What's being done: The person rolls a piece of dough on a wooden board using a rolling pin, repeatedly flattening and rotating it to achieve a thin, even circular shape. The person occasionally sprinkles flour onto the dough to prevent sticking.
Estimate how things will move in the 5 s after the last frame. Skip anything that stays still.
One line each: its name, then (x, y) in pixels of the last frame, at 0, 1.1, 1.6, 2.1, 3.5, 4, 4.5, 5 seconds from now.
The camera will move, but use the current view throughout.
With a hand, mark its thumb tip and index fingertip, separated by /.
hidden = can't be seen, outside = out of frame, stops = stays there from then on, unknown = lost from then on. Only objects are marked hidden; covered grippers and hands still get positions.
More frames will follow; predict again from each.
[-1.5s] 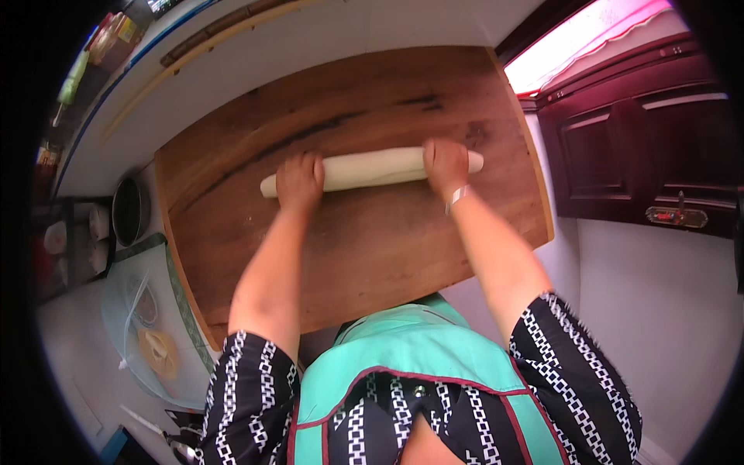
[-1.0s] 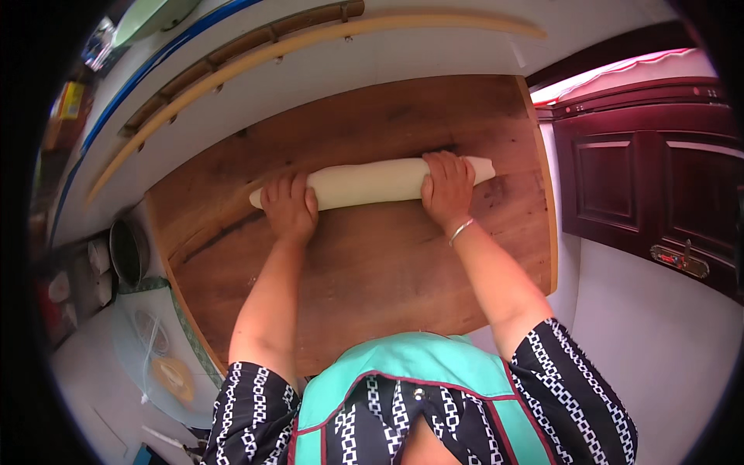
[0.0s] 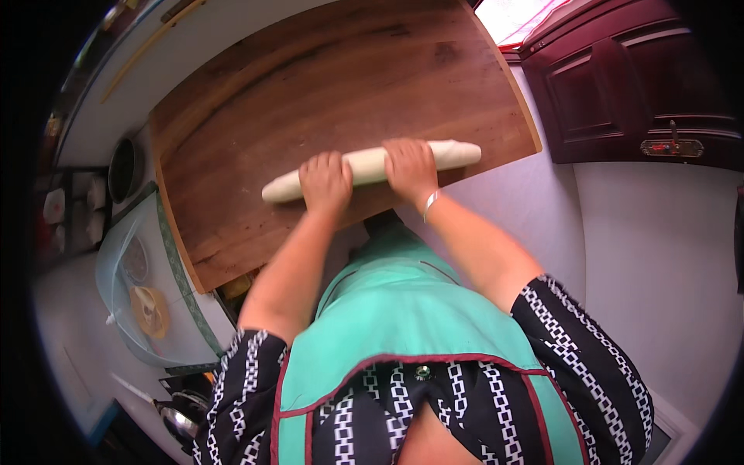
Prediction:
pale round dough sheet: (370, 165) (352, 56) (349, 38) (330, 84) (320, 118) (301, 94) (315, 104) (303, 96)
wooden rolling pin: (370, 165) (352, 56) (349, 38) (308, 119) (317, 136) (322, 127) (344, 155) (326, 139)
left hand: (340, 166)/(332, 159) (295, 71)/(292, 73) (300, 25)/(298, 18) (332, 69)/(325, 56) (345, 186)/(345, 191) (298, 102)/(284, 94) (352, 170)/(337, 145) (308, 113)/(294, 98)
right hand: (394, 157)/(394, 145) (403, 34)/(405, 38) (393, 40)/(399, 26) (362, 160)/(354, 131) (376, 102)/(353, 101) (381, 60)/(373, 59) (363, 164)/(346, 138) (330, 135)/(319, 107)

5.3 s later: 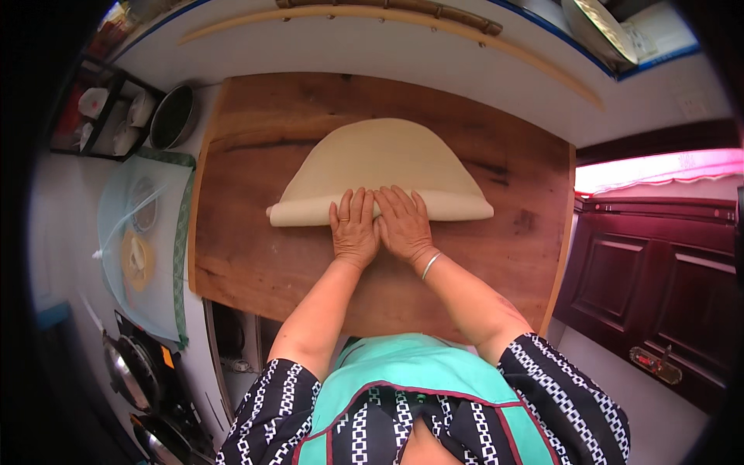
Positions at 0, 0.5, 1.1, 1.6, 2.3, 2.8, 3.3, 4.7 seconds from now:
pale round dough sheet: (380, 174) (378, 134) (382, 308) (389, 290) (415, 211) (433, 152) (398, 274) (421, 197)
wooden rolling pin: (380, 208) (378, 134) (382, 308) (389, 290) (415, 211) (433, 152) (398, 274) (421, 197)
left hand: (375, 206)/(370, 189) (320, 116)/(315, 118) (339, 266)/(334, 267) (370, 269)/(368, 263) (382, 190)/(384, 173) (415, 123)/(405, 122) (375, 250)/(368, 249) (364, 175)/(363, 162)
right hand: (379, 201)/(379, 188) (427, 119)/(431, 124) (436, 296)/(438, 299) (420, 288)/(423, 283) (450, 217)/(458, 201) (464, 135)/(465, 144) (431, 266)/(431, 271) (471, 208)/(476, 198)

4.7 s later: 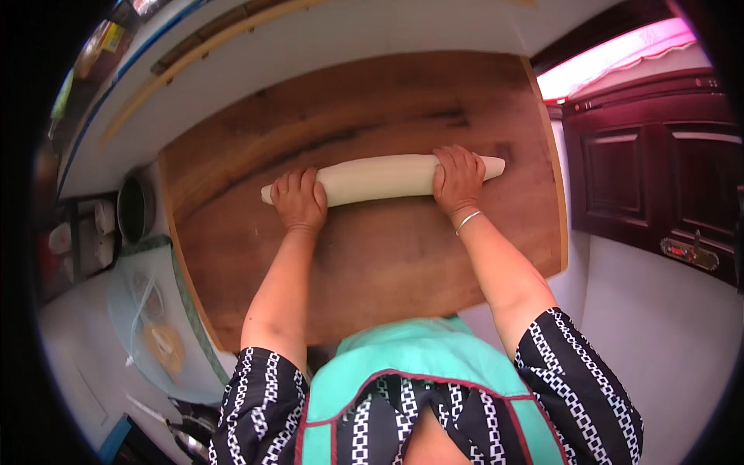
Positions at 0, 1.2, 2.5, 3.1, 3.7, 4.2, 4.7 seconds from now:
pale round dough sheet: (381, 177) (403, 269) (420, 126) (429, 155) (412, 136) (355, 187) (347, 197)
wooden rolling pin: (381, 177) (403, 267) (417, 133) (422, 168) (393, 155) (312, 242) (298, 230)
left hand: (318, 181)/(311, 168) (354, 241)/(348, 241) (353, 115)/(346, 117) (358, 153)/(354, 149) (357, 86)/(353, 88) (327, 221)/(318, 191) (268, 270)/(246, 256)
right hand: (438, 165)/(438, 152) (449, 245)/(451, 245) (472, 128)/(473, 123) (482, 153)/(480, 145) (454, 205)/(457, 175) (363, 299)/(354, 271) (378, 264)/(368, 242)

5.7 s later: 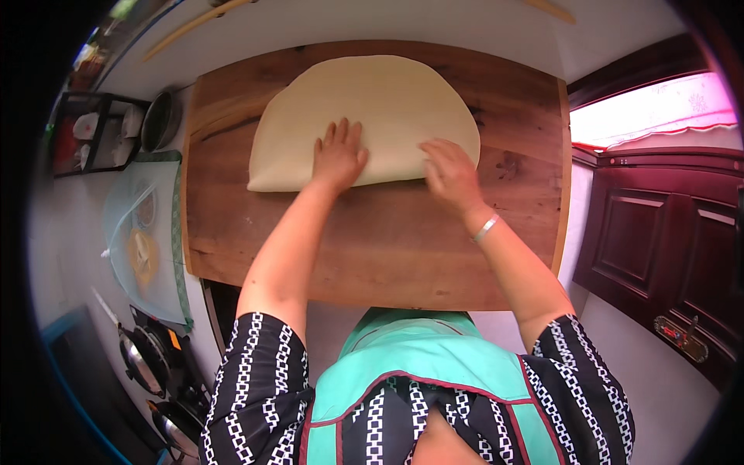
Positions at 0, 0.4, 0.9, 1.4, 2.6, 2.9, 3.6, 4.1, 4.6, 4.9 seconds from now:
pale round dough sheet: (366, 126) (357, 155) (348, 133) (359, 87) (366, 257) (373, 190) (388, 100) (393, 83) (374, 264) (376, 253)
wooden rolling pin: (358, 176) (367, 220) (356, 187) (363, 98) (369, 250) (376, 188) (389, 104) (394, 86) (378, 257) (380, 248)
left hand: (362, 152)/(355, 124) (365, 237)/(359, 206) (353, 157)/(349, 135) (314, 89)/(310, 83) (335, 246)/(329, 227) (340, 173)/(338, 165) (348, 89)/(343, 89) (349, 66)/(343, 74) (338, 222)/(332, 222) (365, 242)/(366, 223)
right hand: (426, 162)/(423, 144) (378, 235)/(372, 209) (360, 202)/(361, 169) (391, 89)/(397, 71) (400, 254)/(405, 240) (418, 183)/(421, 172) (433, 92)/(437, 99) (437, 71)/(441, 82) (423, 241)/(428, 245) (394, 248)/(401, 234)

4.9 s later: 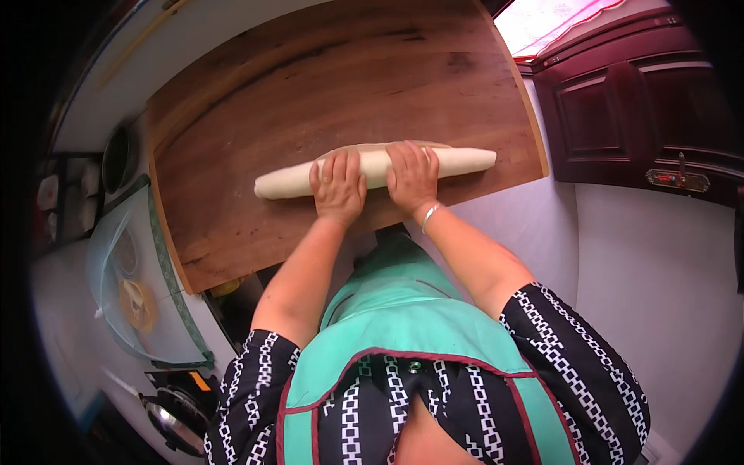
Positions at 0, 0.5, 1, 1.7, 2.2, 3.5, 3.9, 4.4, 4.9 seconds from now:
pale round dough sheet: (374, 166) (359, 93) (352, 49) (372, 137) (387, 178) (368, 47) (391, 94) (371, 38) (344, 85)
wooden rolling pin: (374, 167) (358, 88) (351, 42) (374, 133) (389, 179) (371, 37) (393, 73) (374, 32) (293, 115)
left hand: (359, 168)/(353, 149) (301, 91)/(295, 91) (299, 46)/(296, 44) (317, 122)/(312, 128) (379, 169)/(374, 161) (314, 34)/(306, 43) (331, 98)/(329, 90) (326, 12)/(322, 9) (326, 62)/(323, 46)
right hand: (388, 162)/(389, 145) (409, 78)/(411, 81) (398, 35)/(402, 39) (418, 105)/(423, 112) (396, 167)/(398, 160) (417, 25)/(420, 29) (445, 83)/(442, 74) (420, 45)/(426, 23) (342, 187)/(323, 155)

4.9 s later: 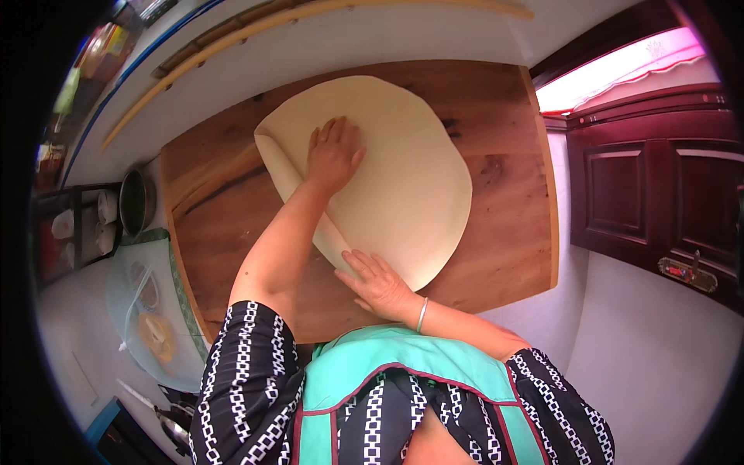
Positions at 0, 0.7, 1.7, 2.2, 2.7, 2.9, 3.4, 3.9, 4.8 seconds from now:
pale round dough sheet: (372, 180) (349, 195) (349, 195) (349, 195) (344, 190) (355, 182) (355, 159) (350, 170) (350, 144)
wooden rolling pin: (316, 221) (278, 237) (330, 234) (330, 234) (330, 234) (330, 234) (351, 222) (348, 240) (343, 169)
left hand: (355, 149)/(352, 127) (255, 240)/(240, 221) (438, 2)/outside (304, 237)/(300, 224) (296, 266)/(285, 256) (338, 268)/(340, 268) (349, 191)/(356, 185) (345, 226)/(343, 201) (303, 176)/(292, 156)
right hand: (360, 293)/(344, 267) (341, 286)/(329, 261) outside (394, 145)/(387, 139) (424, 199)/(421, 193) (399, 226)/(396, 207) (425, 205)/(412, 194) (353, 226)/(353, 206) (377, 173)/(386, 149)

